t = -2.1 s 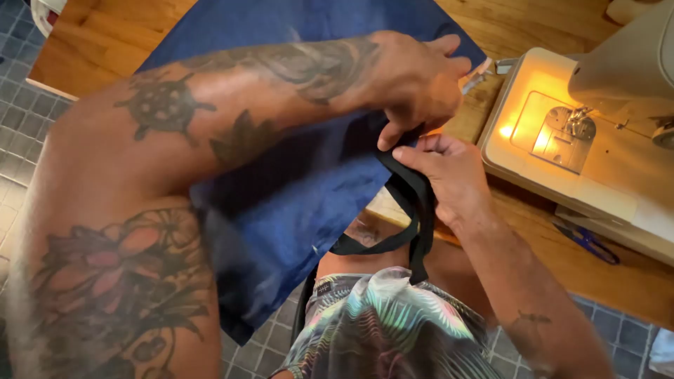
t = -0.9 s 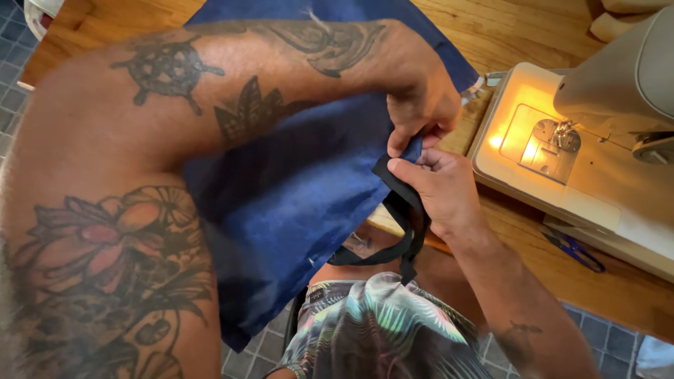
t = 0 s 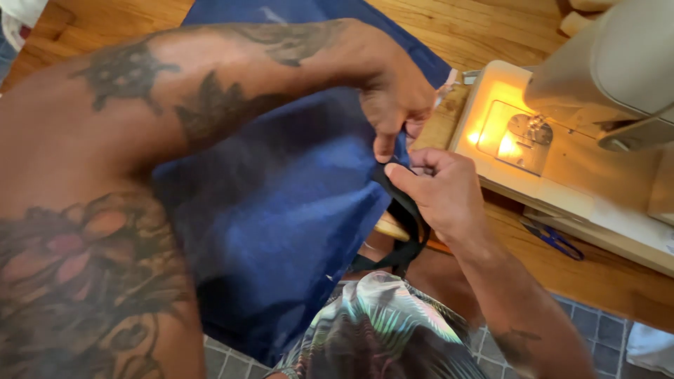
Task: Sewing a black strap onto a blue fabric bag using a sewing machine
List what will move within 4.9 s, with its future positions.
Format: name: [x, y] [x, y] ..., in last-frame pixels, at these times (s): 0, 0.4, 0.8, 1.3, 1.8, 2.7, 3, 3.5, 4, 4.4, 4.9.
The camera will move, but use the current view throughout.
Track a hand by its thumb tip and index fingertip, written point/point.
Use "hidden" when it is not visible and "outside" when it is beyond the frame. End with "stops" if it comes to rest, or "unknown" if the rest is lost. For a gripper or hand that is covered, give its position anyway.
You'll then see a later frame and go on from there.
blue fabric bag: [279, 147] [278, 159] [350, 168] [337, 156] [340, 142] [344, 153] [346, 159] [358, 173] [372, 123] [371, 115] [381, 114]
black strap: [413, 223] [418, 223] [470, 246] [475, 243] [539, 228] [546, 212] [560, 212] [572, 224] [522, 241] [620, 218] [632, 225]
left hand: [376, 158]/[392, 156] [382, 73]/[377, 49] unknown
right hand: [387, 167]/[405, 176] [391, 127]/[392, 140] [468, 114]/[486, 137] [478, 131]/[496, 131] [472, 127]/[474, 128] [485, 127]/[481, 128] [484, 132]/[486, 130] [489, 141]/[494, 140] [513, 166]/[500, 137] [513, 169]/[505, 138] [520, 168]/[519, 158]

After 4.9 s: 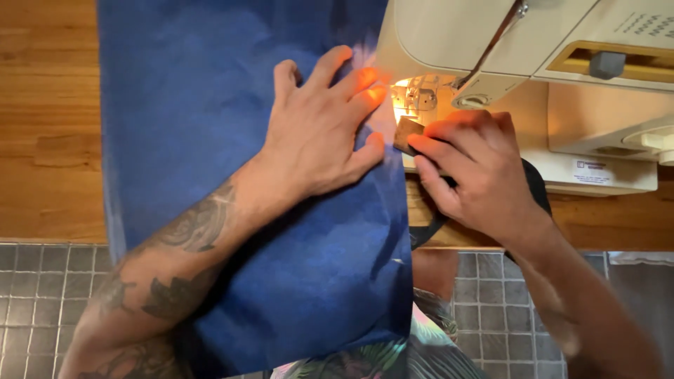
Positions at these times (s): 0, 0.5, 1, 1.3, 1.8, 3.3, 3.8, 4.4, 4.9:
blue fabric bag: [247, 142] [230, 143] [227, 146] [227, 147] [221, 149] [228, 157] [227, 159] [229, 156] [229, 148]
black strap: [535, 187] [436, 198] [435, 196] [436, 198] [435, 197] [542, 185] [546, 176] [542, 176] [538, 193]
left hand: [380, 124]/[378, 96] [379, 95]/[384, 77] [381, 87]/[390, 59] [364, 87]/[364, 76] [363, 97]/[369, 97] [398, 98]/[398, 93] [395, 94]/[385, 93] [412, 89]/[392, 92] [385, 94]/[374, 83]
right hand: [416, 153]/[413, 143] [445, 100]/[489, 128] [448, 99]/[475, 134] [458, 97]/[462, 118] [459, 96]/[475, 128] [439, 87]/[456, 114] [457, 99]/[481, 116] [447, 97]/[452, 84] [456, 108]/[446, 101]

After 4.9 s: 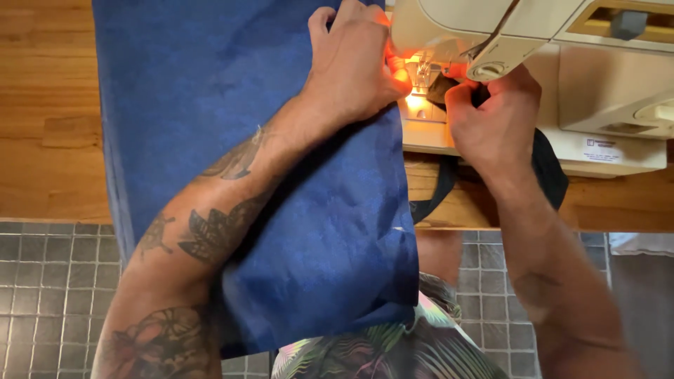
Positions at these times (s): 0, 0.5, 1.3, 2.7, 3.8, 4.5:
blue fabric bag: [240, 128] [227, 122] [234, 133] [229, 125] [225, 130] [224, 122]
black strap: [549, 171] [550, 176] [556, 156] [517, 182] [512, 174] [512, 179]
left hand: [396, 75]/[385, 63] [373, 76]/[378, 71] [417, 73]/[403, 63] [405, 79]/[400, 50] [393, 73]/[387, 55] [406, 74]/[397, 43]
right hand: [467, 88]/[457, 81] [470, 101]/[450, 81] [456, 79]/[456, 75] [391, 109]/[414, 113] [403, 111]/[407, 102] [400, 122]/[407, 86]

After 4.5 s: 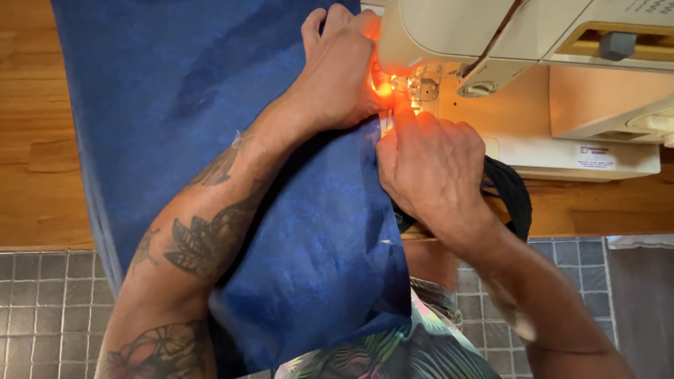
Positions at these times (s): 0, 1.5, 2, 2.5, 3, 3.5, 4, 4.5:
blue fabric bag: [216, 142] [262, 177] [261, 184] [268, 191] [265, 185] [262, 180] [233, 153] [233, 165]
left hand: [398, 87]/[388, 56] [372, 50]/[369, 48] [368, 63]/[385, 51] [393, 71]/[411, 36] [369, 58]/[379, 52] [364, 45]/[380, 44] [376, 110]/[366, 98] [362, 151]/[377, 140]
right hand: [394, 136]/[400, 99] [390, 148]/[381, 127] [388, 151]/[385, 132] [389, 149]/[388, 131] [383, 163]/[379, 131] [386, 158]/[376, 134] [395, 168]/[379, 146] [394, 190]/[387, 163]

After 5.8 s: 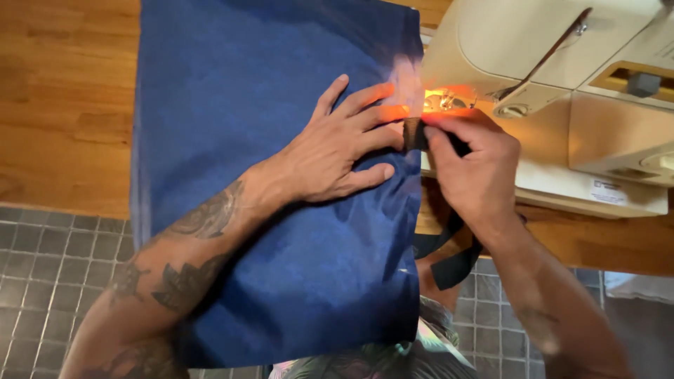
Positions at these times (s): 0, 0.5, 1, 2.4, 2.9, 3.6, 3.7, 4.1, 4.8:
blue fabric bag: [269, 153] [274, 149] [270, 149] [282, 178] [304, 166] [320, 188] [322, 184] [321, 183] [314, 185]
black strap: [453, 226] [444, 242] [432, 240] [544, 193] [550, 185] [554, 184] stops
left hand: [394, 172]/[402, 150] [394, 170]/[400, 142] [392, 171]/[404, 141] [181, 53]/[125, 61] [210, 55]/[166, 60] [431, 145]/[438, 126] [431, 141]/[436, 126] [438, 143]/[443, 121] [436, 144]/[435, 118]
right hand: [433, 126]/[429, 119] [436, 141]/[413, 122] [426, 165]/[405, 140] [431, 162]/[436, 147] [439, 152]/[439, 130] [440, 149]/[441, 128] [440, 148]/[443, 131] [437, 153]/[439, 129] [452, 153]/[443, 133]

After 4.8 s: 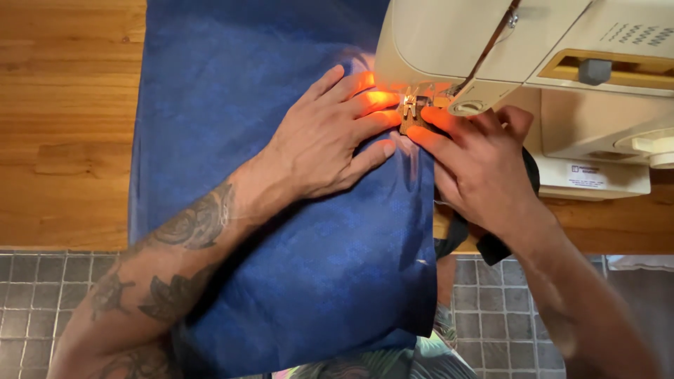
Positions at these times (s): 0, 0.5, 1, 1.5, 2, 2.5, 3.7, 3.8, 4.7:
black strap: [530, 174] [532, 176] [533, 176] [535, 180] [536, 181] [537, 181] [528, 162] [531, 160] [542, 160]
left hand: [398, 148]/[398, 119] [396, 145]/[398, 119] [396, 146]/[398, 123] [397, 146]/[402, 121] [397, 148]/[403, 124] [399, 148]/[401, 125] [399, 147]/[402, 124] [399, 148]/[402, 127] [394, 156]/[402, 135]
right hand: [419, 153]/[408, 133] [414, 171]/[410, 134] [425, 164]/[424, 134] [423, 166]/[425, 133] [421, 166]/[425, 134] [420, 169]/[423, 135] [426, 184]/[410, 137] [424, 169]/[410, 138] [430, 176]/[438, 144]

